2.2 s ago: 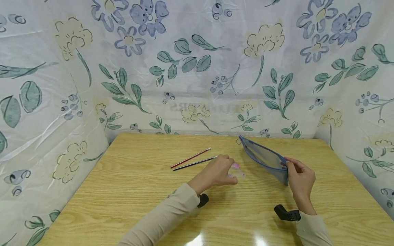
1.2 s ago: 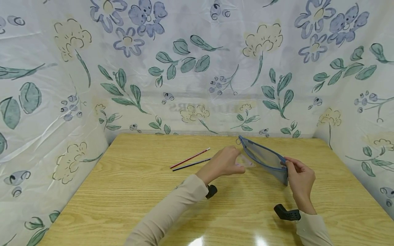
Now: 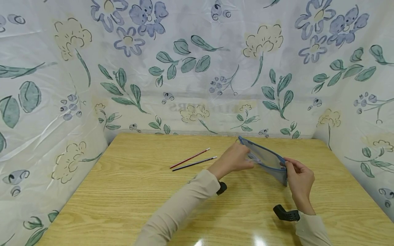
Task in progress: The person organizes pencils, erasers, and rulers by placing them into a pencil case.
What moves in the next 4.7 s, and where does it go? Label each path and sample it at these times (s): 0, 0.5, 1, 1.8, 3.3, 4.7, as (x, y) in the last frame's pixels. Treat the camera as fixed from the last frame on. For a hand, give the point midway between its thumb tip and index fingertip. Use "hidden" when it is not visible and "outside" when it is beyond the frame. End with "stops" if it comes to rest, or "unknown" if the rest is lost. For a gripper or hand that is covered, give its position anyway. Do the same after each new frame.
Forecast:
left hand: (237, 160) (240, 160) (240, 159) (242, 161) (246, 154) (250, 154)

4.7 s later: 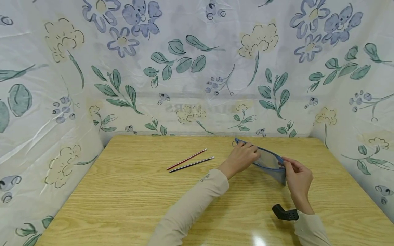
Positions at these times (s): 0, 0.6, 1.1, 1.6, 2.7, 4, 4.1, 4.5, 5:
left hand: (247, 154) (246, 156) (246, 155) (243, 155) (232, 157) (217, 157) (216, 158) (211, 159) (207, 162)

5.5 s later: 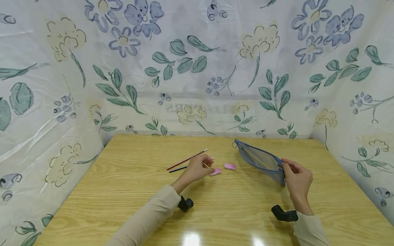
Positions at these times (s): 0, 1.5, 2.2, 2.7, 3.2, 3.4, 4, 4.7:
pink eraser: (215, 172) (215, 172) (215, 171) (214, 169) (215, 166) (214, 165) (213, 162) (213, 161)

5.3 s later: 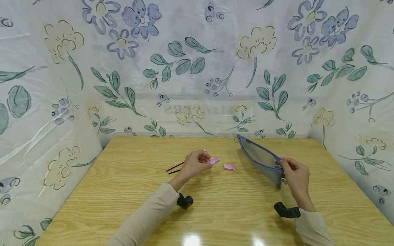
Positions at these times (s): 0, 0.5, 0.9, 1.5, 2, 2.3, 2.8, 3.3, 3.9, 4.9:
pink eraser: (214, 161) (215, 159) (218, 157) (226, 158) (232, 157) (235, 156) (242, 156) (247, 157) (251, 159) (250, 161)
left hand: (201, 162) (203, 160) (205, 159) (214, 159) (219, 158) (222, 158) (228, 157) (233, 157) (237, 159) (237, 159)

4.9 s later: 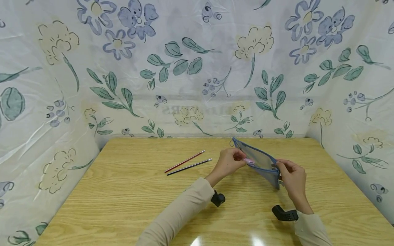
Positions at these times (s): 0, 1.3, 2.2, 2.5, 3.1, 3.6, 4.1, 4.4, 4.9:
left hand: (236, 160) (235, 160) (231, 158) (227, 157) (219, 158) (215, 160) stops

